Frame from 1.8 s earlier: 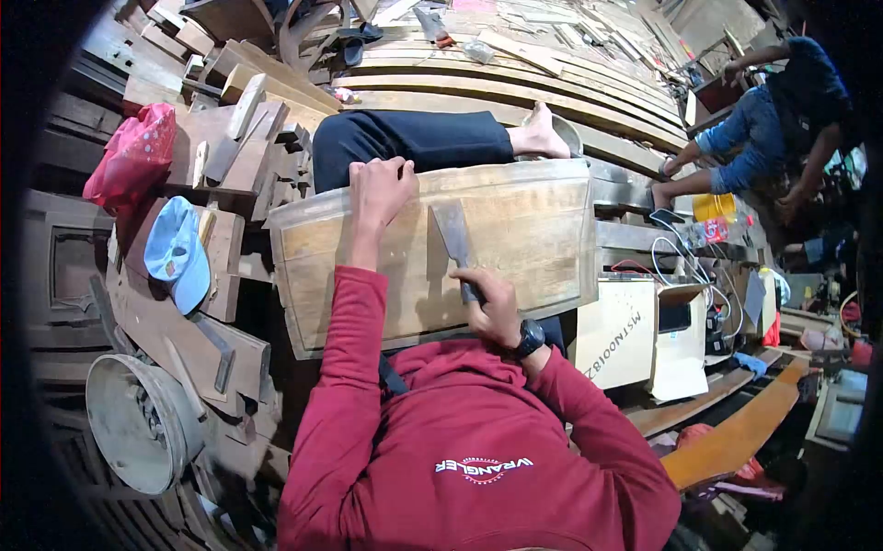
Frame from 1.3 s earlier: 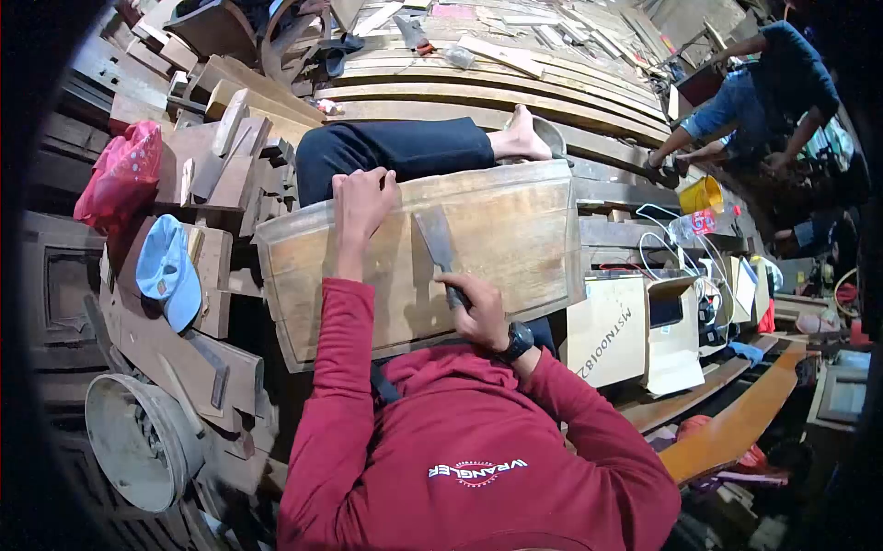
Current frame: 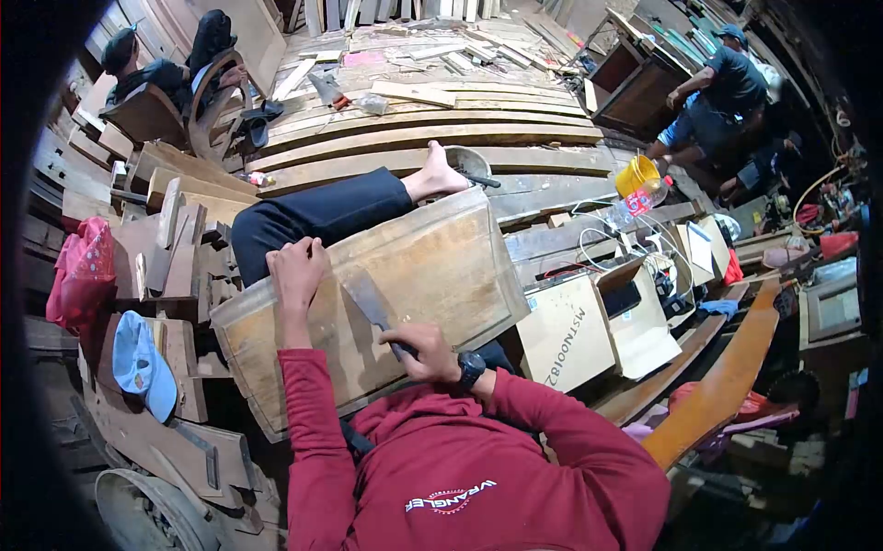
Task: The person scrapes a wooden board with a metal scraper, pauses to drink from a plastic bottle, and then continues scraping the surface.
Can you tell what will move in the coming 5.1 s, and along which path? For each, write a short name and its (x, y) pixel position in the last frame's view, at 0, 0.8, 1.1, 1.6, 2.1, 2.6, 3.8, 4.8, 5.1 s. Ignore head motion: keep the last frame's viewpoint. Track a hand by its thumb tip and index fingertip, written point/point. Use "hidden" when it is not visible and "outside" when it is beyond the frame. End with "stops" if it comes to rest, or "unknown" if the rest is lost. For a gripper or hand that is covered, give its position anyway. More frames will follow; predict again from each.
left hand: (317, 240)/(311, 247) (317, 239)/(312, 246) (317, 240)/(313, 246) (316, 238)/(313, 246) (128, 412)/(109, 349) unknown

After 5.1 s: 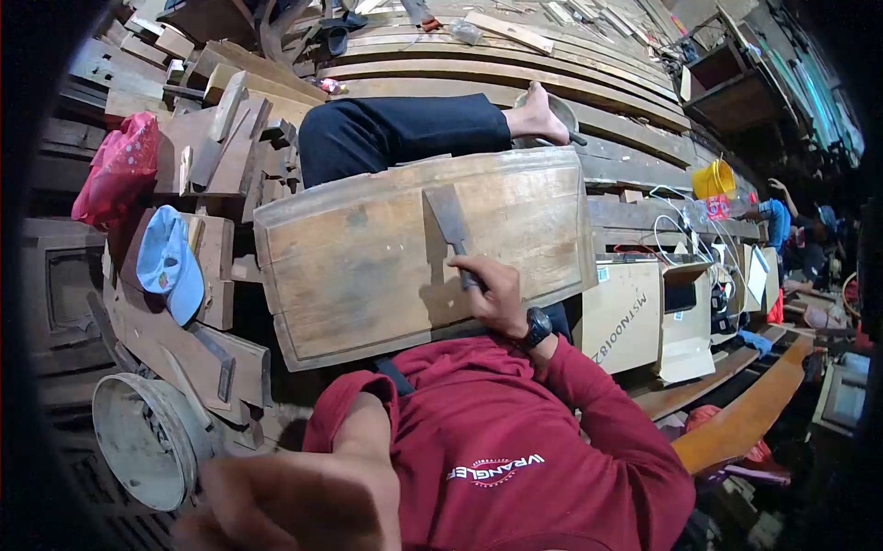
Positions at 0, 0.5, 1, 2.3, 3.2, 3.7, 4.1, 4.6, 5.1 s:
right hand: (470, 279)/(456, 260) (475, 286)/(462, 264) (477, 279)/(460, 262) (470, 285)/(452, 268) (476, 279)/(459, 260) (478, 286)/(461, 269) (461, 281)/(460, 248) (460, 299)/(455, 259) (677, 312)/(689, 300)

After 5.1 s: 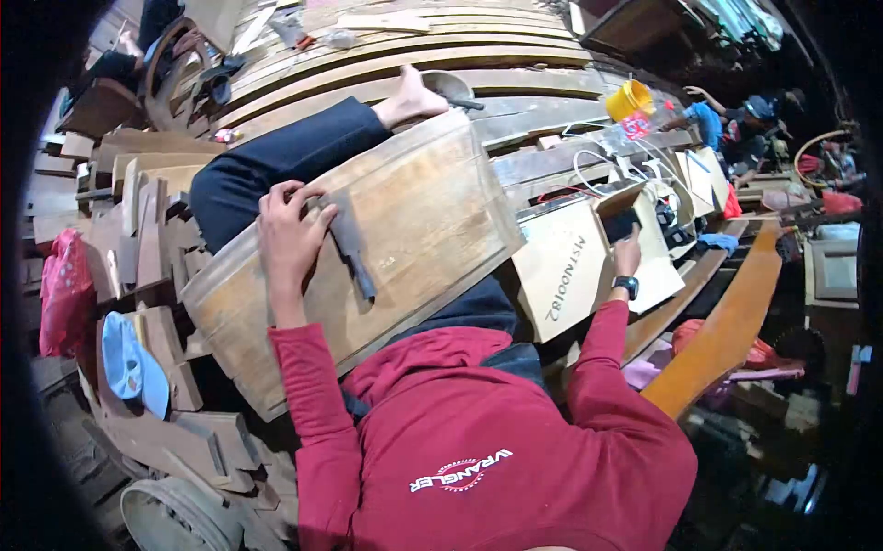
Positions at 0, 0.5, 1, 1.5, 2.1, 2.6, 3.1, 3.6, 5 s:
left hand: (332, 209)/(318, 193) (331, 209)/(317, 194) (331, 209)/(317, 194) (332, 209)/(319, 193) (329, 210)/(313, 195) (279, 188)/(288, 190) (270, 187)/(284, 192) (276, 189)/(285, 191) (290, 191)/(291, 193)
right hand: (623, 241)/(633, 225) (612, 242)/(624, 225) (625, 240)/(626, 234) (597, 215)/(599, 202) (374, 305)/(352, 279) (370, 295)/(340, 269) (372, 286)/(350, 265) (380, 278)/(356, 263) (375, 273)/(354, 257)

